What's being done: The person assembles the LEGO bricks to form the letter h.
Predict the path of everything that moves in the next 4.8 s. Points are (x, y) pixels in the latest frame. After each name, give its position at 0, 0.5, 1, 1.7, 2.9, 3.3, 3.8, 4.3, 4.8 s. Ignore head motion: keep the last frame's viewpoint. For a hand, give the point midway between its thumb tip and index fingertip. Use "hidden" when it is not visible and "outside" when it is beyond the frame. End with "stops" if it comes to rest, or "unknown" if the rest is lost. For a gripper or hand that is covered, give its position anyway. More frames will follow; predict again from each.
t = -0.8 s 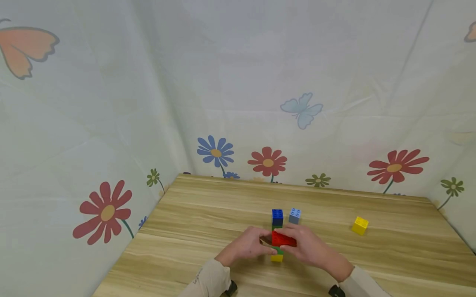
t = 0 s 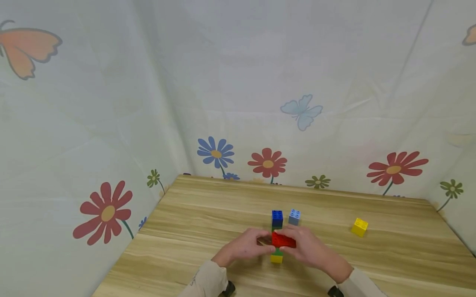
dark blue and green LEGO stack: (277, 220) (277, 220) (277, 220) (277, 220) (277, 220) (277, 222) (280, 223) (289, 229) (297, 239)
right hand: (271, 239) (271, 239) (271, 239) (273, 233) (271, 213) (270, 215) (272, 219) (281, 226) (287, 232)

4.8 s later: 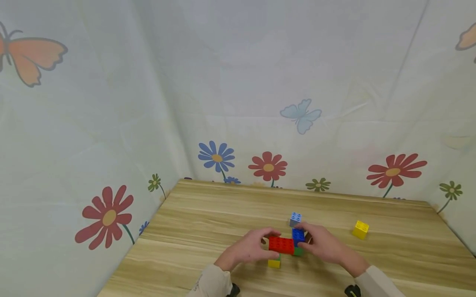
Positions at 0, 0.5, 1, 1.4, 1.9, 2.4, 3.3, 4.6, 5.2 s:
dark blue and green LEGO stack: (298, 242) (301, 246) (300, 251) (299, 252) stops
left hand: (276, 241) (280, 241) (281, 245) (284, 244) (286, 243) (285, 241) (287, 240) stops
right hand: (288, 235) (292, 238) (291, 244) (290, 245) (289, 247) stops

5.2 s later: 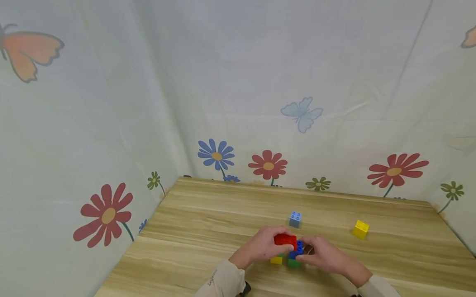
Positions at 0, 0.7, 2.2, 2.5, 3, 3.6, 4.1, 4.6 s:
left hand: (289, 240) (289, 240) (278, 238) stops
right hand: (288, 250) (288, 250) (294, 246) (296, 234) (295, 219) (291, 215) stops

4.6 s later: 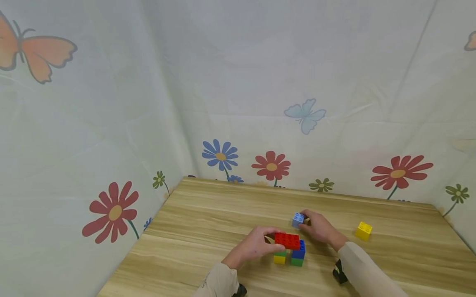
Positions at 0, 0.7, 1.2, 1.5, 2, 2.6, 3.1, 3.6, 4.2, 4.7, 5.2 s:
light blue LEGO brick: (298, 219) (301, 221) (300, 220) (298, 220) (292, 224) (287, 228) stops
right hand: (293, 219) (295, 219) (293, 218) (290, 218) (285, 221) (280, 224) stops

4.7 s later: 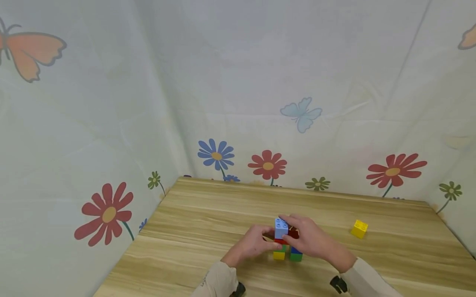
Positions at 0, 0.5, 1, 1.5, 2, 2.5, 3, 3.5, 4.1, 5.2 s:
right hand: (273, 225) (274, 227) (275, 227) (275, 228) (275, 227) (276, 226) (282, 225) (303, 221) (334, 218) (351, 225)

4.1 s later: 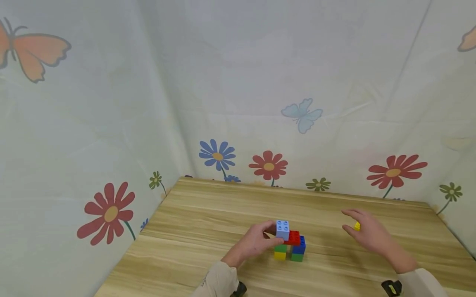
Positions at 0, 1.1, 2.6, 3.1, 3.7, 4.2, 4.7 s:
yellow square LEGO brick: (357, 227) (359, 228) (354, 230) (347, 228) (336, 226) (326, 225) (314, 222)
right hand: (334, 218) (351, 225) (343, 225) (336, 224) (325, 223) (317, 221) (305, 219)

